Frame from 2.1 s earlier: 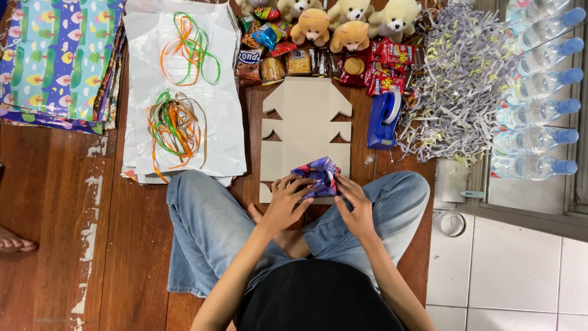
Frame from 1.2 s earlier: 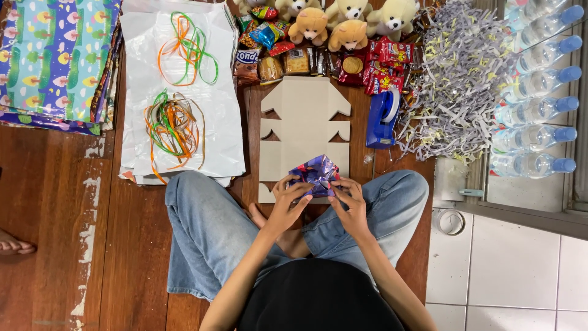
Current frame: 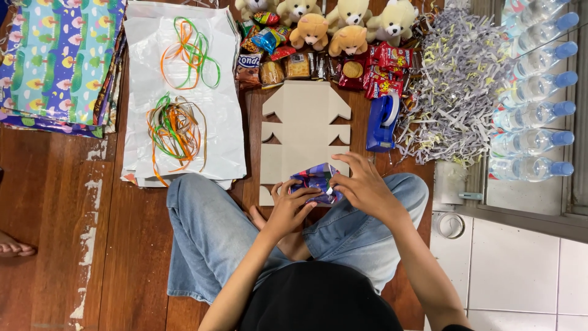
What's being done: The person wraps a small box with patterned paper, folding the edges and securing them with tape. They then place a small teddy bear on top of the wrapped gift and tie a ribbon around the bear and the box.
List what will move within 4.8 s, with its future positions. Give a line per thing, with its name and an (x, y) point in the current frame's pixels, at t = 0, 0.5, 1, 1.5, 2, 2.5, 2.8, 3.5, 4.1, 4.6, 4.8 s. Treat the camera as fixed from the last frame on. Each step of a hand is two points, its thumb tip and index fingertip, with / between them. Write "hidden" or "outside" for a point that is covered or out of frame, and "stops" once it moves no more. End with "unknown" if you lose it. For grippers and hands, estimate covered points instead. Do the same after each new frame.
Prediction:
small box wrapped in purple patterned paper: (314, 184) (316, 183) (314, 180) (312, 181) (320, 186) (318, 183) (313, 169) (313, 175) stops
left hand: (316, 203)/(321, 197) (312, 198)/(316, 206) (330, 200)/(327, 191) (327, 197)/(327, 200) (319, 173)/(319, 153) (319, 164)/(323, 161) (286, 171)/(292, 159) (312, 198)/(316, 188) (313, 194)/(318, 192) (323, 187)/(320, 189) (323, 183)/(317, 189)
right hand: (337, 187)/(332, 185) (343, 198)/(342, 183) (329, 204)/(335, 175) (331, 204)/(331, 174) (338, 203)/(340, 174) (329, 199)/(332, 174) (335, 194)/(339, 169) (329, 193)/(327, 174) stops

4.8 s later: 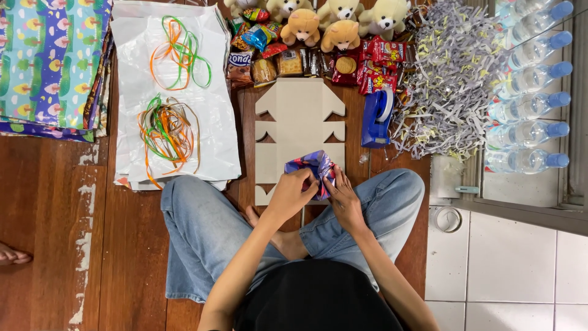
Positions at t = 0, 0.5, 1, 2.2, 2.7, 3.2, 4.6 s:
left hand: (318, 181)/(312, 188) (317, 175)/(320, 176) (317, 175)/(320, 177) (313, 192)/(310, 194) (323, 190)/(315, 194) (318, 187)/(318, 184) (298, 200)/(299, 190)

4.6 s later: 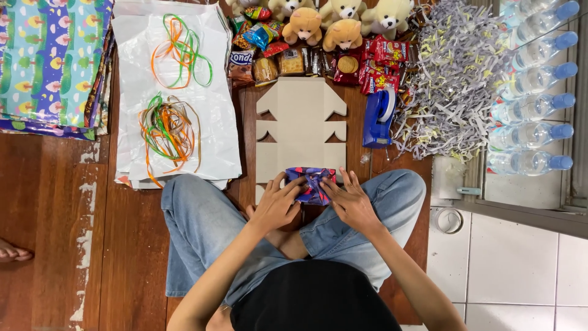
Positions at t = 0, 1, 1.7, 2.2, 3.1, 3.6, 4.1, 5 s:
left hand: (300, 201)/(301, 190) (302, 184)/(309, 178) (298, 204)/(288, 186) (299, 197)/(294, 189) (299, 182)/(297, 183) (300, 177)/(301, 183) (304, 185)/(303, 190) (303, 181)/(300, 173)
right hand: (334, 194)/(319, 183) (330, 194)/(319, 187) (326, 192)/(317, 187) (315, 192)/(320, 187) (312, 187)/(316, 179) (312, 181)/(316, 179) (318, 170)/(324, 185) (318, 184)/(328, 182)

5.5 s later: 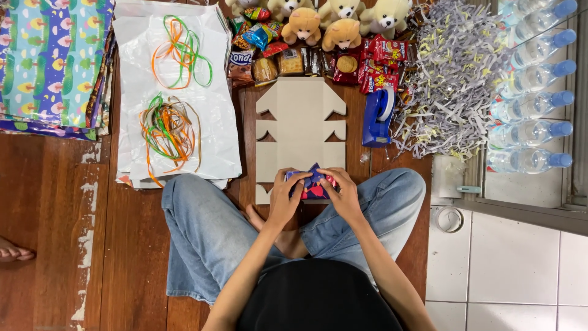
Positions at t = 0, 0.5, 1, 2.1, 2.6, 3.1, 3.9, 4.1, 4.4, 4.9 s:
small box wrapped in purple patterned paper: (311, 183) (309, 186) (309, 183) (299, 153) (299, 149) stops
left hand: (301, 181)/(311, 175) (315, 206)/(310, 170) (304, 200)/(303, 169) (304, 176)/(288, 154) (302, 172)/(289, 150) stops
right hand: (321, 180)/(317, 171) (321, 181)/(315, 172) (312, 198)/(313, 168) (312, 185)/(305, 173) (392, 120)/(386, 123) (388, 123)/(398, 120) (377, 146)/(381, 147) (358, 151)/(361, 155) (309, 160)/(308, 163) (308, 160)/(306, 161)

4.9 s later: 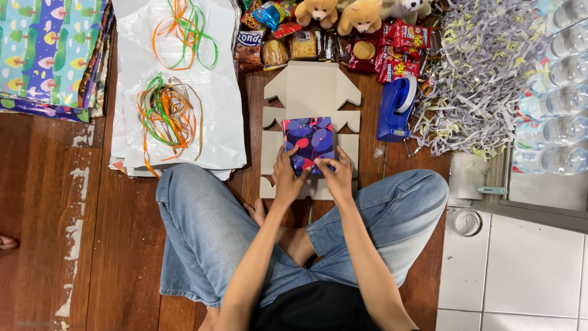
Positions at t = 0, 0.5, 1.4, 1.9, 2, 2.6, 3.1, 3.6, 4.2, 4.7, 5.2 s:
small box wrapped in purple patterned paper: (309, 145) (308, 144) (309, 144) (313, 142) (316, 141) (313, 141) (313, 134) (313, 168) stops
small orange teddy bear: (360, 17) (360, 17) (360, 17) (360, 17) (360, 17) (360, 17) (360, 17) (360, 17) (371, 29) (362, 117) (313, 164)
left hand: (310, 169)/(298, 147) (310, 169)/(298, 147) (311, 168)/(298, 145) (312, 166)/(305, 146) (314, 167)/(307, 145) (300, 158)/(286, 141) (292, 146)/(288, 129) (317, 91)/(318, 79) (348, 53)/(338, 35) (336, 123)/(332, 101) (299, 163)/(297, 149)
right hand: (318, 160)/(316, 161) (315, 163)/(314, 157) (316, 161)/(320, 141) (337, 157)/(340, 141) (335, 160)/(343, 141) (324, 163)/(321, 157) (330, 153)/(333, 147) (366, 83)/(355, 104) (368, 56)/(375, 35) (362, 121)/(363, 111) (323, 161)/(327, 154)

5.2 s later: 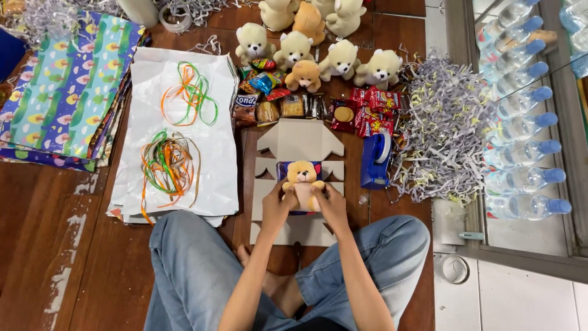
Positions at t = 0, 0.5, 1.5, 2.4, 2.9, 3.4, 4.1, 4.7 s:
small orange teddy bear: (302, 185) (315, 197) stops
thin gold ribbon: hidden hidden hidden (204, 203) (316, 188) (353, 165) (365, 202) (366, 198)
left hand: (291, 188)/(289, 178) (279, 200)/(281, 190) (211, 190)/(211, 181) (181, 182)/(188, 181) (171, 190)/(170, 193) (209, 186)/(199, 176) (340, 195)/(327, 172) (342, 202)/(344, 197)
right hand: (312, 189)/(316, 186) (332, 197)/(331, 194) (212, 169)/(210, 163) (206, 207)/(209, 215) (379, 199)/(378, 196) (419, 183)/(410, 184) (413, 223)/(412, 239) (413, 219)/(407, 232)

